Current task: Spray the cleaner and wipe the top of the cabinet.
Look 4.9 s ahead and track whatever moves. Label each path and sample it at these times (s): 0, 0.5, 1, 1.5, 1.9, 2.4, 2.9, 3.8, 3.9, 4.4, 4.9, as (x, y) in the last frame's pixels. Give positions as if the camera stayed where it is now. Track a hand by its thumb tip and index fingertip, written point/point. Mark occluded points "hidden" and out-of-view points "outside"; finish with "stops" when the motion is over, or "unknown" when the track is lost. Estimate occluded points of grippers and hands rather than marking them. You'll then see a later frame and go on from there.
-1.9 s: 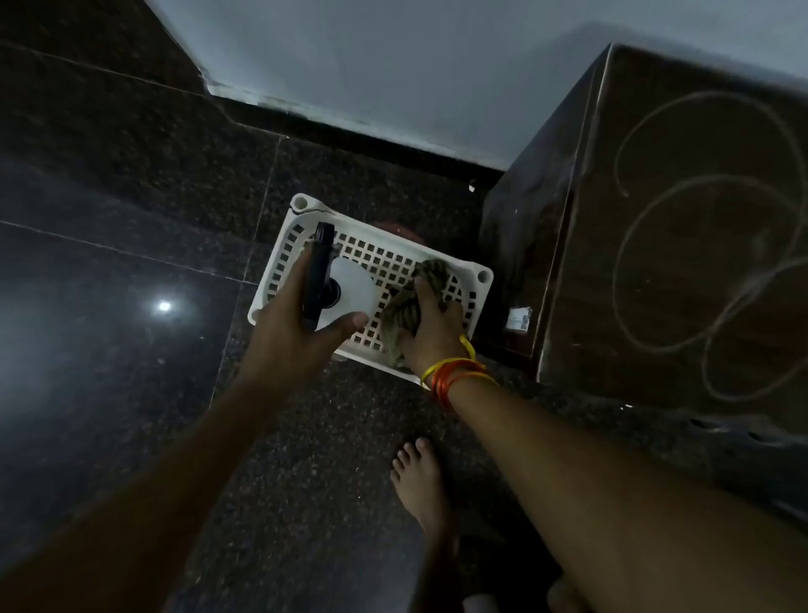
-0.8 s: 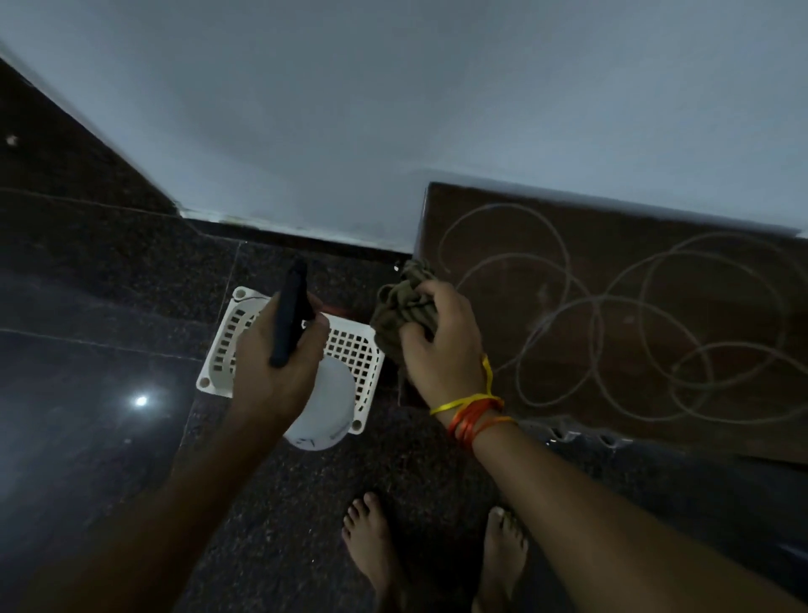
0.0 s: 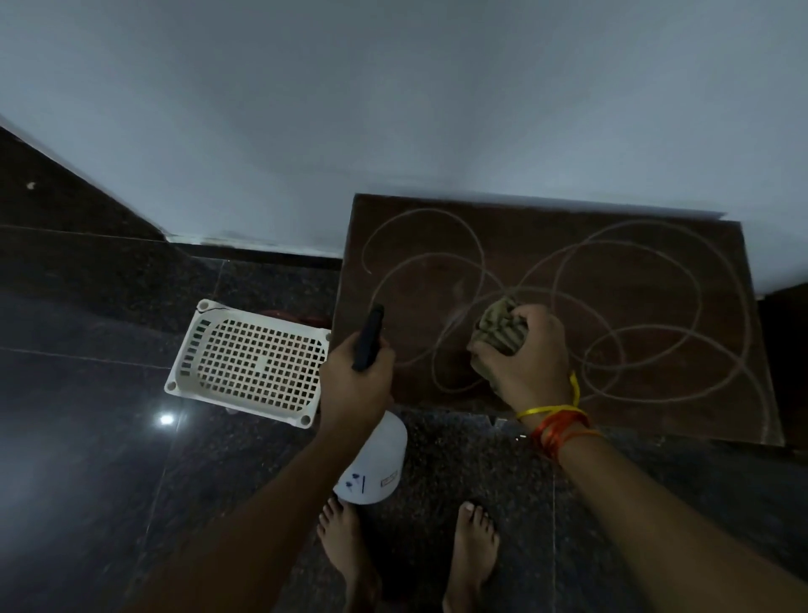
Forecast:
white spray bottle with black trigger: (376, 446) (377, 449) (331, 413) (276, 429) (205, 461) (194, 422) (290, 356) (373, 431) (363, 442) (349, 472) (291, 443)
olive striped cloth: (499, 332) (513, 335) (529, 345) (526, 360) (500, 357) (495, 351) (546, 350) (619, 371) (606, 370) (487, 350) (441, 305)
left hand: (383, 344)/(387, 361) (391, 342)/(389, 367) (442, 344)/(427, 351) (407, 418)/(391, 397) (332, 441)/(325, 417) (326, 355)/(298, 370) (418, 297)/(392, 305) (508, 425)/(481, 398) (496, 432)/(479, 399) (406, 398)/(398, 414) (337, 364)/(330, 389)
right hand: (478, 342)/(507, 316) (506, 342)/(517, 306) (521, 355)/(534, 322) (517, 366)/(534, 334) (493, 365)/(508, 332) (487, 358)/(502, 326) (534, 357)/(552, 327) (610, 381)/(630, 349) (593, 379)/(614, 347) (474, 367)/(502, 329) (412, 332)/(433, 299)

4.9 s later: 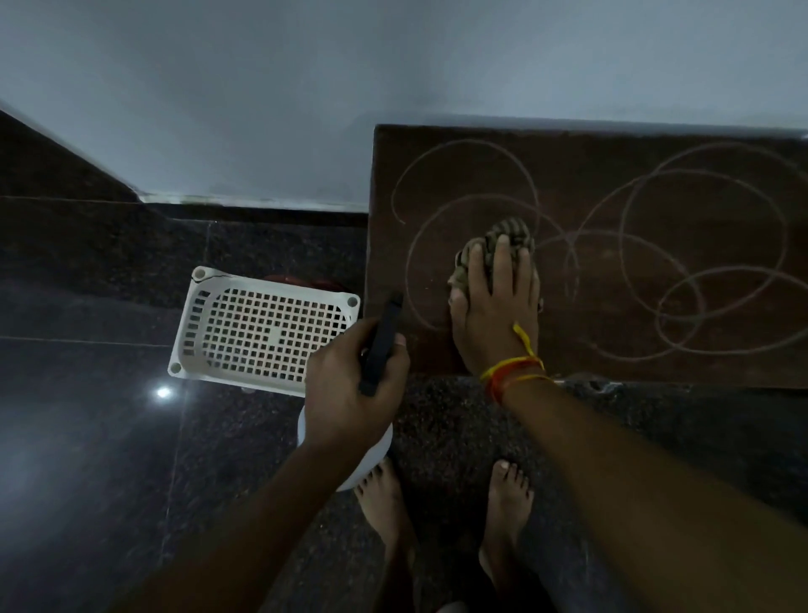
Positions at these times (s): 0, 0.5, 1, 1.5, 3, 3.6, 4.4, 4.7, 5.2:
white spray bottle with black trigger: (353, 437) (314, 409) (305, 399) (290, 379) (287, 308) (301, 322) (349, 320) (362, 336) (391, 343)
olive striped cloth: (494, 257) (439, 248) (414, 248) (414, 231) (392, 143) (391, 133) (434, 165) (475, 154) (490, 170)
left hand: (398, 337)/(391, 367) (347, 304)/(348, 332) (322, 282)/(319, 321) (308, 264)/(307, 300) (307, 198)/(306, 234) (322, 210)/(328, 241) (362, 192)/(369, 228) (373, 206)/(379, 248) (396, 217)/(404, 250)
right hand: (461, 291)/(481, 251) (414, 290)/(427, 249) (388, 294)/(403, 250) (388, 274)/(404, 232) (369, 187)/(382, 146) (369, 176)/(384, 137) (414, 205)/(427, 168) (454, 189)/(469, 152) (471, 209)/(481, 173)

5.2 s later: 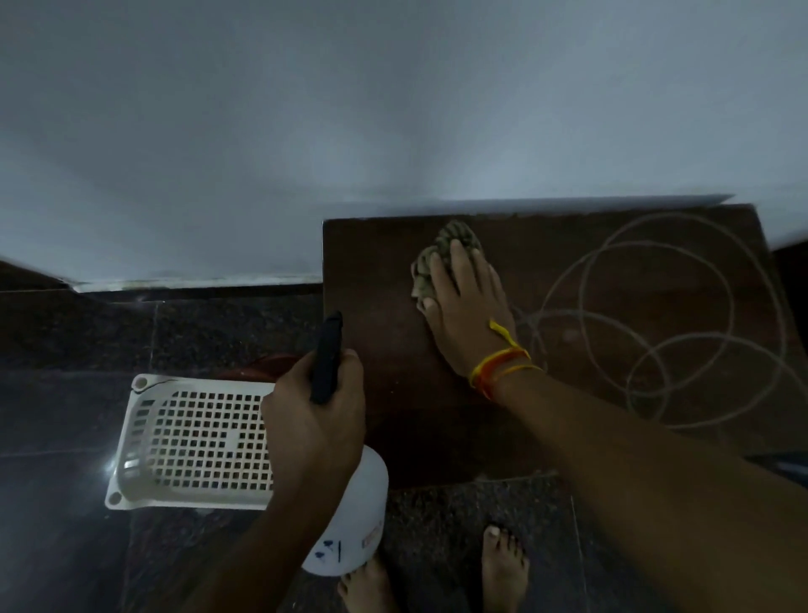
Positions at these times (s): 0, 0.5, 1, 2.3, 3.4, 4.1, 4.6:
white spray bottle with black trigger: (355, 501) (387, 496) (410, 544) (530, 583) (573, 503) (551, 483) (561, 489)
olive striped cloth: (446, 259) (472, 301) (500, 350) (539, 389) (540, 303) (527, 227) (501, 226)
left hand: (349, 345)/(361, 381) (379, 336)/(391, 371) (398, 374)/(407, 408) (511, 400)/(525, 441) (536, 348)/(551, 377) (521, 330)/(527, 358) (526, 336)/(532, 369)
right hand: (431, 300)/(437, 259) (462, 349)/(464, 305) (495, 399)/(493, 353) (523, 438)/(528, 389) (525, 349)/(530, 306) (511, 261)/(516, 231) (488, 265)/(490, 224)

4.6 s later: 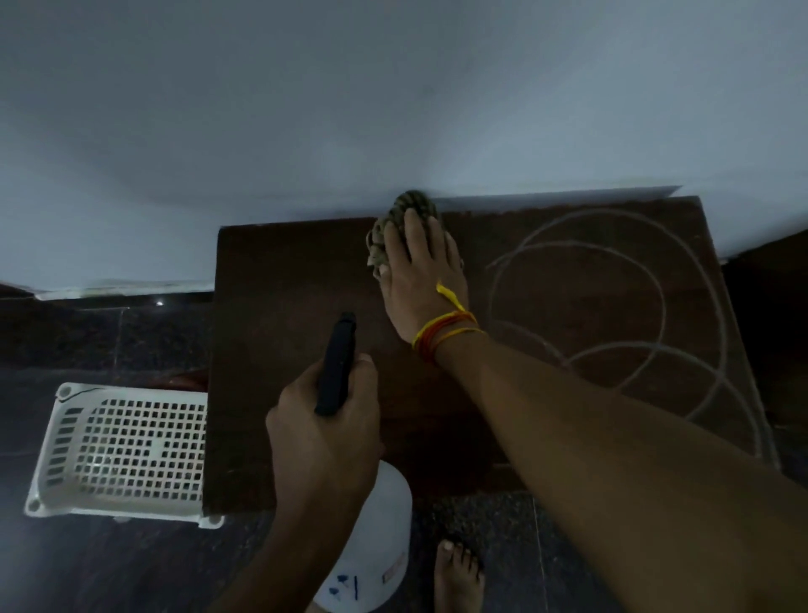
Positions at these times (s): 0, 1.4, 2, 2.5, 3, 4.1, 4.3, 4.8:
white spray bottle with black trigger: (377, 526) outside outside outside outside outside outside outside
olive striped cloth: (403, 229) (452, 360) (450, 376) (446, 379) (429, 358) (476, 399) (500, 411) (719, 370)
left hand: (366, 353)/(378, 388) (378, 466)/(389, 500) (342, 513)/(355, 548) (337, 516)/(348, 560) (289, 510)/(303, 552) (482, 509)/(497, 558) (521, 488)/(521, 516) (637, 498)/(640, 554)
right hand: (390, 270)/(394, 227) (435, 411)/(446, 363) (428, 427)/(442, 377) (419, 423)/(437, 375) (401, 407)/(419, 359) (464, 459)/(462, 407) (507, 473)/(490, 428) (725, 410)/(725, 372)

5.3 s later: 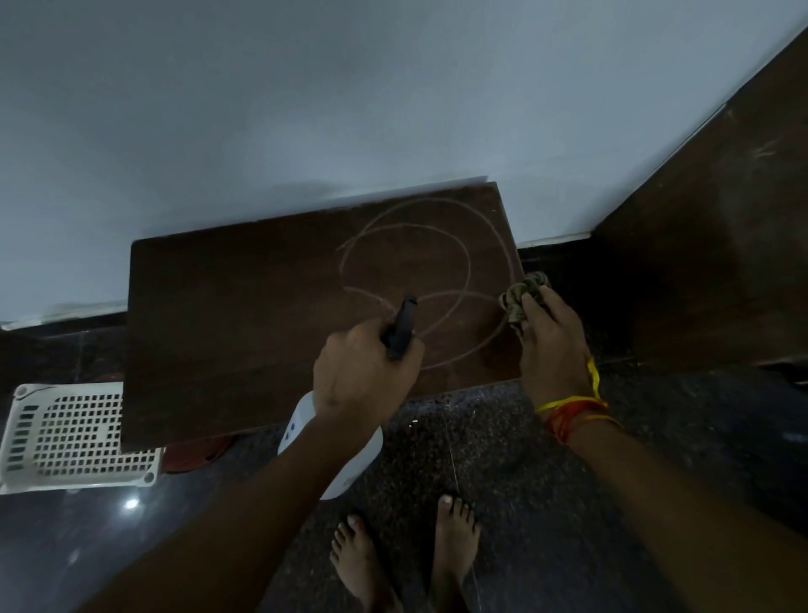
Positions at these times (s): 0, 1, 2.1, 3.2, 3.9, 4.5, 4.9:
white spray bottle with black trigger: (335, 434) (252, 479) (357, 429) (330, 466) (317, 472) (291, 436) (290, 421)
olive striped cloth: (524, 298) (516, 306) (569, 294) (509, 282) (392, 340) (380, 324) (377, 319)
left hand: (413, 333)/(396, 361) (393, 443)/(383, 414) (449, 347)/(433, 372) (400, 372)/(381, 399) (317, 368)/(321, 399) (292, 332)/(297, 362) (292, 317)/(293, 346)
right hand: (527, 328)/(531, 302) (523, 333)/(527, 303) (578, 321)/(579, 297) (516, 307)/(517, 280) (373, 386)/(381, 345) (365, 363)/(372, 327) (362, 362)/(369, 327)

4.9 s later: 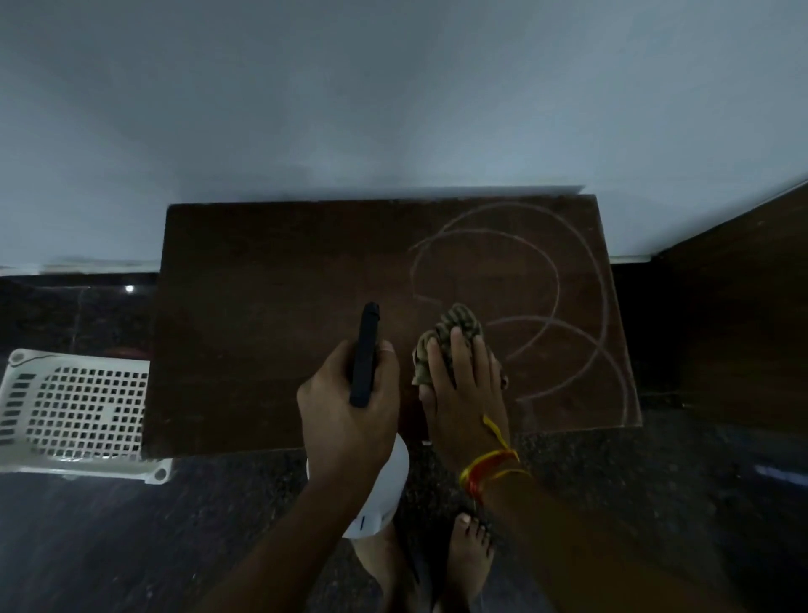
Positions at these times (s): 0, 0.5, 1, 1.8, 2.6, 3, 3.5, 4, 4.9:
white spray bottle with black trigger: (379, 478) (372, 434) (370, 377) (358, 363) (380, 383) (417, 391) (458, 406) (503, 416) (535, 459)
olive striped cloth: (448, 339) (438, 283) (434, 231) (418, 197) (476, 197) (493, 198) (519, 201) (556, 204) (591, 241)
left hand: (384, 343)/(383, 379) (381, 304)/(381, 332) (378, 257)/(380, 285) (366, 253)/(372, 274) (386, 263)/(391, 284) (410, 266)/(418, 291) (441, 276)/(448, 303) (483, 291)/(490, 316) (530, 320)/(518, 354)
right hand: (428, 386)/(437, 345) (417, 327)/(428, 289) (414, 272)/(427, 235) (400, 229)/(406, 197) (460, 224)/(469, 193) (472, 229)/(482, 197) (499, 232)/(510, 197) (537, 236)/(547, 208) (574, 275)/(582, 247)

